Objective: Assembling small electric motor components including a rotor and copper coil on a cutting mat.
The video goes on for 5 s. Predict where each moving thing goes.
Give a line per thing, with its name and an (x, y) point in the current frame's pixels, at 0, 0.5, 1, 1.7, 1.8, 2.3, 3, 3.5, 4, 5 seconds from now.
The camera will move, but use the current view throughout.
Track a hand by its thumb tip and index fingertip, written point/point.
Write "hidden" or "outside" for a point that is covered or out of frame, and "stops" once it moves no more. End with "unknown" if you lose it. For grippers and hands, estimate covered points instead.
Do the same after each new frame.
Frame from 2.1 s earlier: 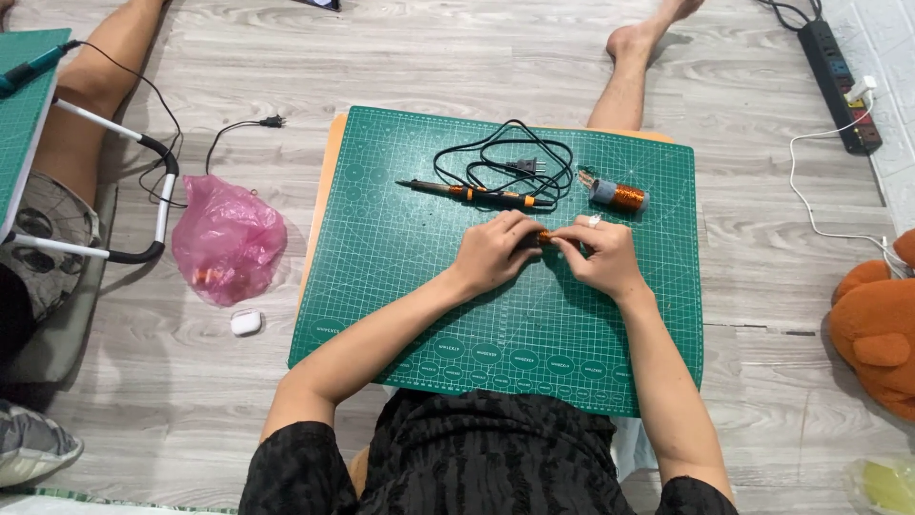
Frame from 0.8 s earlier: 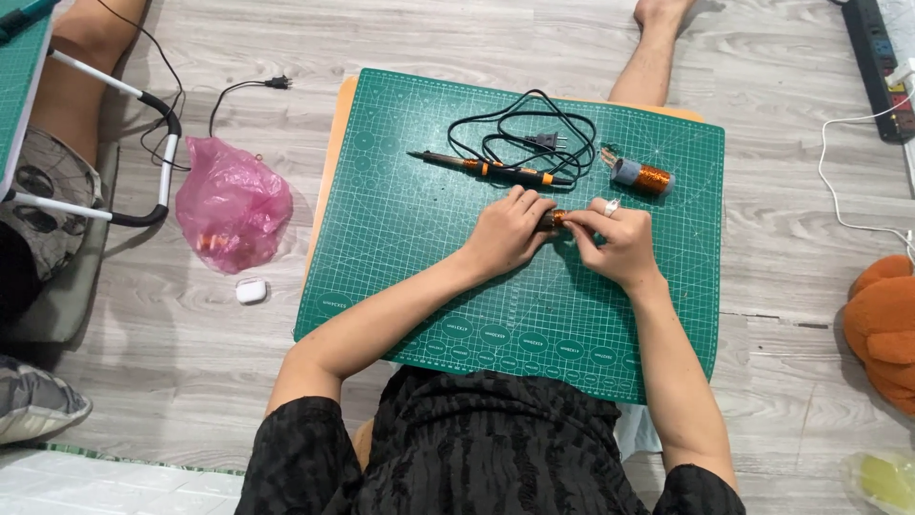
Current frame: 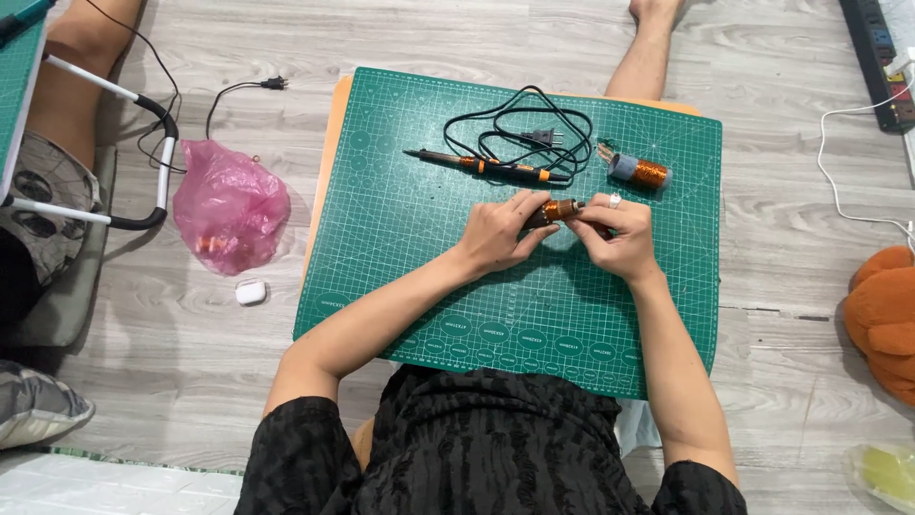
dark rotor with copper winding: (553, 212) (568, 248) (555, 218) (556, 209) (560, 220) (565, 246) (549, 215) (548, 209) (555, 255) (546, 190)
left hand: (557, 225)/(552, 196) (561, 254)/(571, 229) (550, 231)/(552, 207) (556, 225)/(553, 198) (558, 232)/(558, 204) (554, 256)/(567, 231) (552, 228)/(553, 201) (554, 224)/(550, 202) (553, 267)/(557, 240) (550, 203)/(549, 191)

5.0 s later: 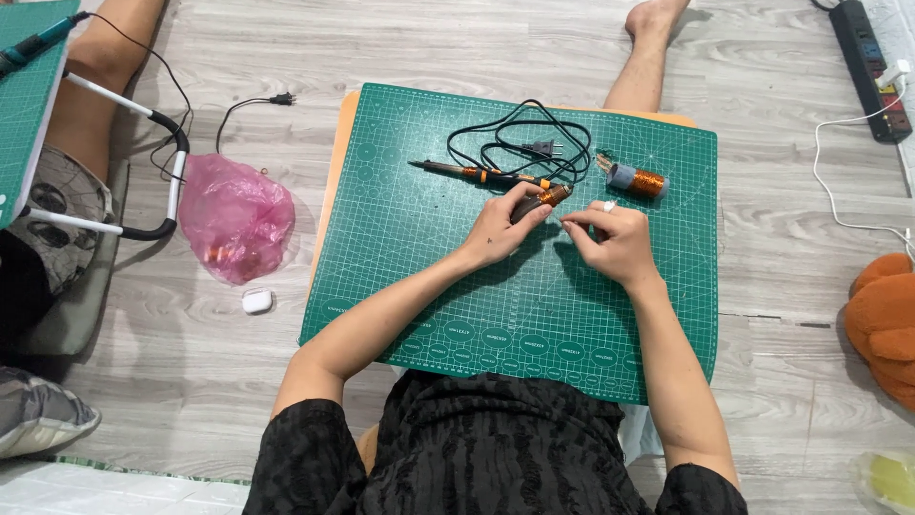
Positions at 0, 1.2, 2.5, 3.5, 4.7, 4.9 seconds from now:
dark rotor with copper winding: (543, 199) (541, 205) (556, 250) (547, 244) (538, 209) (538, 206)
left hand: (548, 211)/(547, 200) (547, 216)/(545, 198) (553, 261)/(551, 237) (544, 255)/(539, 232) (541, 223)/(532, 204) (543, 219)/(533, 201)
right hand: (570, 220)/(568, 224) (564, 219)/(559, 223) (569, 218)/(559, 213) (554, 207)/(546, 210) stops

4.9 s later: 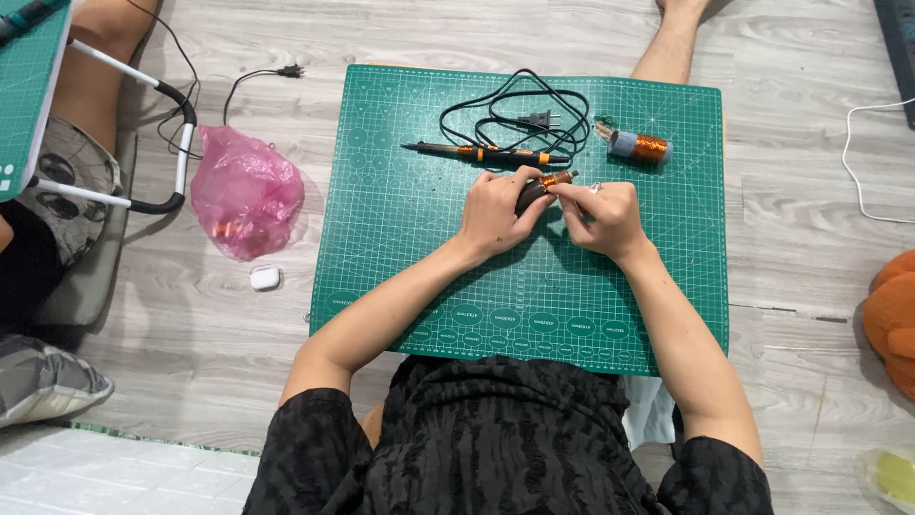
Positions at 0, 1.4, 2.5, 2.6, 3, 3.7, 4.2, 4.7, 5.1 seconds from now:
dark rotor with copper winding: (545, 185) (560, 215) (562, 224) (562, 223) (547, 209) (546, 204) (546, 183) (540, 176) (563, 200)
left hand: (550, 198)/(540, 180) (565, 231)/(561, 208) (561, 235)/(554, 214) (562, 234)/(557, 211) (556, 224)/(553, 199) (552, 218)/(554, 192) (550, 196)/(549, 168) (548, 191)/(546, 163) (562, 212)/(572, 188)
right hand: (567, 190)/(552, 188) (581, 182)/(579, 181) (572, 187)/(577, 189) (569, 189)/(573, 191) (565, 194)/(565, 193) (563, 195)/(565, 193) (564, 193)/(553, 193) (571, 188)/(555, 188) (587, 187)/(573, 181)

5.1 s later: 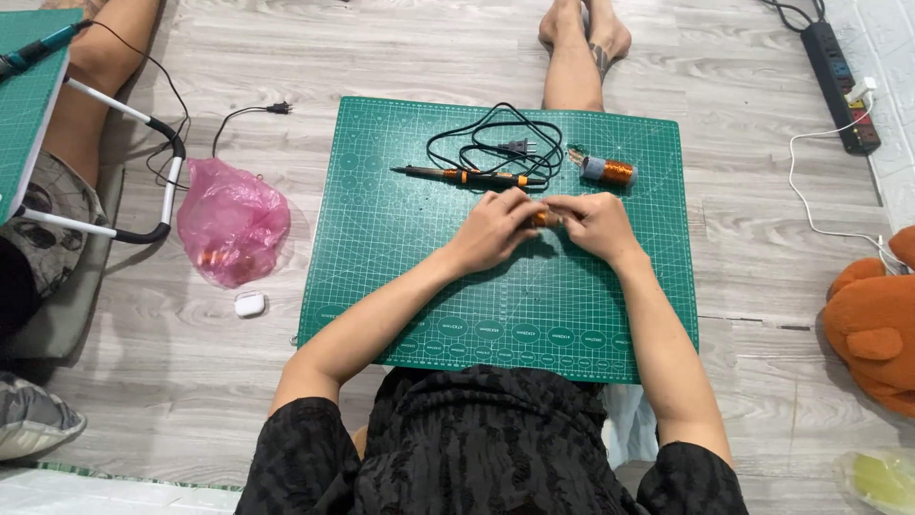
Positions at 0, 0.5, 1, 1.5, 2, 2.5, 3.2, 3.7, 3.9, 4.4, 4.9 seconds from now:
dark rotor with copper winding: (538, 219) (544, 234) (535, 222) (535, 221) (536, 221) (538, 221) (529, 201) (522, 193) (523, 195) (541, 227) (535, 226)
left hand: (538, 229)/(546, 207) (541, 246)/(547, 210) (538, 233)/(540, 210) (537, 232)/(539, 210) (536, 230)/(538, 209) (535, 231)/(538, 208) (532, 214)/(528, 190) (528, 203)/(524, 183) (529, 205)/(529, 184) (541, 238)/(547, 216) (537, 239)/(541, 210)

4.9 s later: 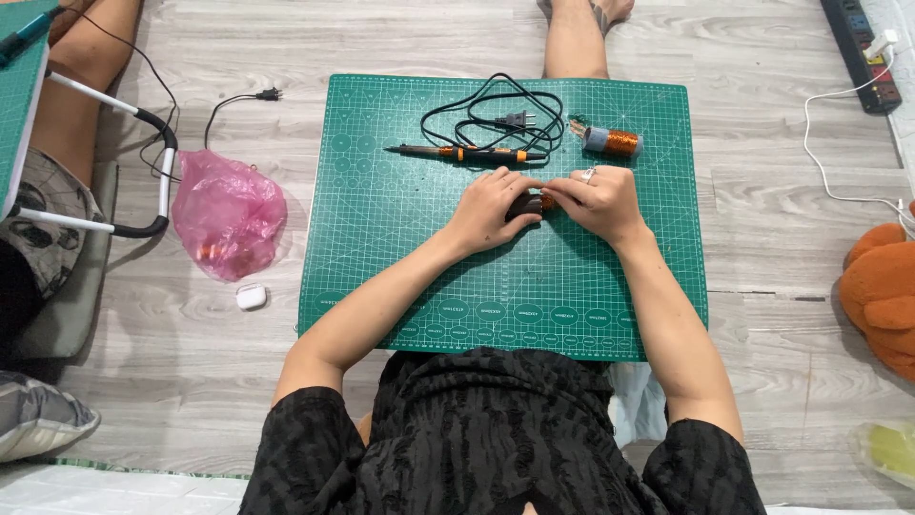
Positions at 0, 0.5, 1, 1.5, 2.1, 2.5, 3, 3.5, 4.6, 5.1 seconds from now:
dark rotor with copper winding: (536, 205) (526, 179) (524, 172) (540, 202) (540, 205) (534, 194) (522, 173) (526, 175) (543, 212) (542, 215)
left hand: (539, 218)/(542, 187) (530, 194)/(527, 174) (525, 180)/(524, 165) (541, 210)/(544, 194) (541, 219)/(544, 190) (539, 207)/(542, 175) (529, 182)/(532, 156) (530, 182)/(534, 160) (543, 225)/(550, 187) (545, 228)/(550, 198)
right hand: (548, 182)/(553, 188) (545, 181)/(542, 187) (547, 188)/(539, 189) (555, 193)/(547, 188) (555, 174)/(557, 178) (547, 181)/(553, 184) (550, 181)/(541, 190) (555, 184)/(545, 192) (551, 183)/(563, 187) (549, 189)/(572, 192)

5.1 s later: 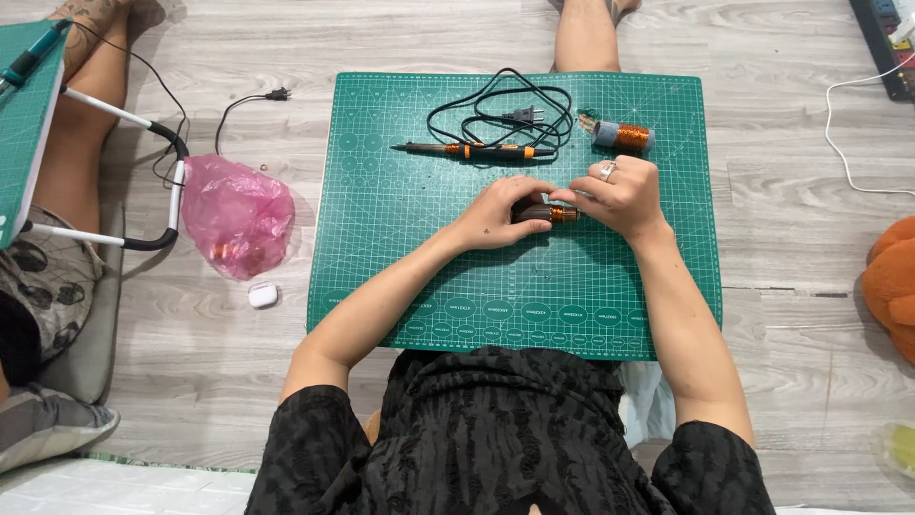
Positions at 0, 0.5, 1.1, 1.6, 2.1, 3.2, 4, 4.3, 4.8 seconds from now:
dark rotor with copper winding: (549, 213) (537, 196) (526, 167) (532, 172) (540, 187) (550, 217) (540, 177) (528, 168) (543, 183)
left hand: (552, 227)/(557, 196) (548, 208)/(548, 186) (532, 178)/(526, 161) (535, 178)/(534, 164) (537, 189)/(544, 174) (551, 227)/(556, 205) (544, 188)/(543, 172) (532, 173)/(530, 159) (544, 190)/(544, 173)
right hand: (555, 186)/(579, 189) (557, 182)/(572, 188) (568, 177)/(547, 180) (571, 180)/(553, 187) (566, 184)/(576, 202) (556, 184)/(566, 187) (560, 178)/(560, 181) (561, 175)/(549, 181) (565, 185)/(556, 185)

